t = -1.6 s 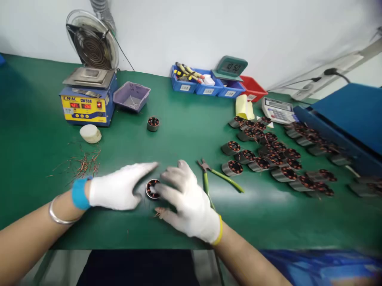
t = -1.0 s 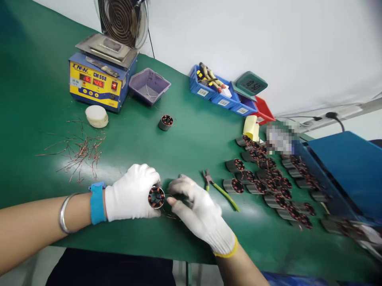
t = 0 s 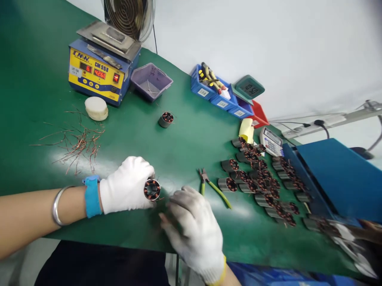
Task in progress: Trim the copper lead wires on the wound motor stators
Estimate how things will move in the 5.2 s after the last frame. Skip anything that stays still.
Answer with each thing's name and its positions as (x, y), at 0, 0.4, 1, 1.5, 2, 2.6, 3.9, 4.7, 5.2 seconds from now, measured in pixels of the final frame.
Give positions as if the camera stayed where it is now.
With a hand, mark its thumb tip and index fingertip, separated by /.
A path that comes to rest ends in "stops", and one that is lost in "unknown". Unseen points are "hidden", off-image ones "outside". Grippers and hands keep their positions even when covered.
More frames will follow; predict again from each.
copper-wound motor stator: (152, 190) (150, 190) (145, 184) (149, 193) (147, 189) (144, 194) (155, 202) (141, 200) (142, 199)
left hand: (156, 197)/(148, 183) (147, 201)/(158, 162) (146, 188)/(164, 155) (147, 192)/(144, 188) (149, 192)/(145, 184) (148, 197)/(150, 190) (150, 198)/(149, 201) (135, 208)/(141, 195) (138, 202)/(139, 196)
right hand: (170, 211)/(168, 208) (158, 212)/(160, 198) (147, 189)/(144, 191) (156, 218)/(148, 216) (162, 199)/(159, 200) (166, 204)/(166, 205) (159, 198)/(166, 213) (152, 211)/(148, 198) (152, 206)/(149, 198)

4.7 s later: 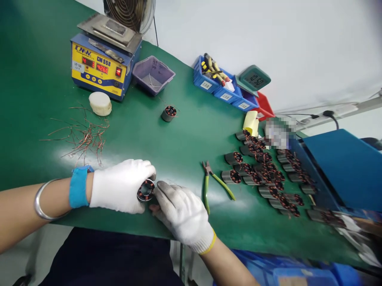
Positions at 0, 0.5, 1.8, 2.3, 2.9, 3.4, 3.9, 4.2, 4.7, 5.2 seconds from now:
copper-wound motor stator: (146, 191) (147, 190) (170, 181) (161, 192) (150, 177) (147, 180) (150, 182) (150, 181) (151, 176) (152, 176)
left hand: (141, 198)/(146, 186) (144, 193)/(145, 187) (171, 169)/(167, 182) (165, 224)/(172, 198) (157, 182)/(153, 136) (143, 187)/(162, 153) (160, 168)/(157, 155) (152, 191)/(149, 178) (157, 182)/(147, 171) (154, 178)/(146, 171)
right hand: (157, 201)/(153, 189) (157, 196)/(154, 189) (180, 190)/(181, 198) (171, 194)/(173, 201) (177, 174)/(179, 158) (174, 170)/(169, 152) (166, 191)/(159, 166) (166, 173)/(164, 173) (171, 185)/(169, 172) (174, 187)/(172, 182)

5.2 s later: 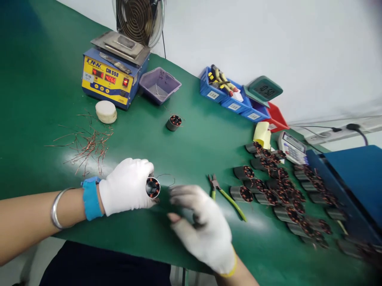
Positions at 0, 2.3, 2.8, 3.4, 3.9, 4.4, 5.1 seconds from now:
copper-wound motor stator: (153, 188) (169, 189) (159, 197) (154, 192) (154, 193) (152, 194) (159, 195)
right hand: (176, 203)/(173, 197) (163, 215)/(174, 221) (164, 217)/(168, 206) (169, 176)/(168, 155) (175, 192)/(166, 173) (171, 206)/(166, 199) (174, 202)/(172, 208)

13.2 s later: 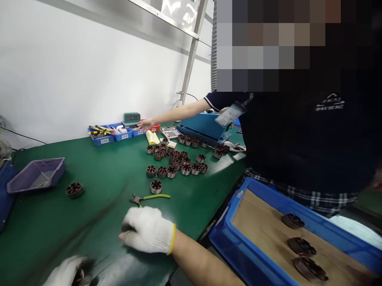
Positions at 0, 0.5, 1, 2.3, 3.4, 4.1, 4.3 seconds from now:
copper-wound motor stator: (79, 282) (76, 285) (84, 263) hidden hidden outside outside
green-handled cutting pliers: (146, 200) (140, 215) (137, 219) (98, 277) hidden (134, 238) (121, 255)
right hand: (121, 241)/(125, 232) (157, 236)/(151, 199) (145, 230)/(140, 207) outside/(104, 279) unknown

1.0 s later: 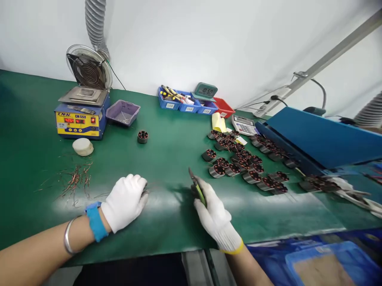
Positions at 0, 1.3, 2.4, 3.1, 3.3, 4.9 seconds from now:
copper-wound motor stator: (144, 190) hidden hidden (138, 205) (135, 204) (138, 193)
green-handled cutting pliers: (198, 189) (166, 210) hidden (185, 200) (169, 204) (170, 212)
right hand: (195, 201)/(194, 179) (165, 225)/(158, 210) unknown

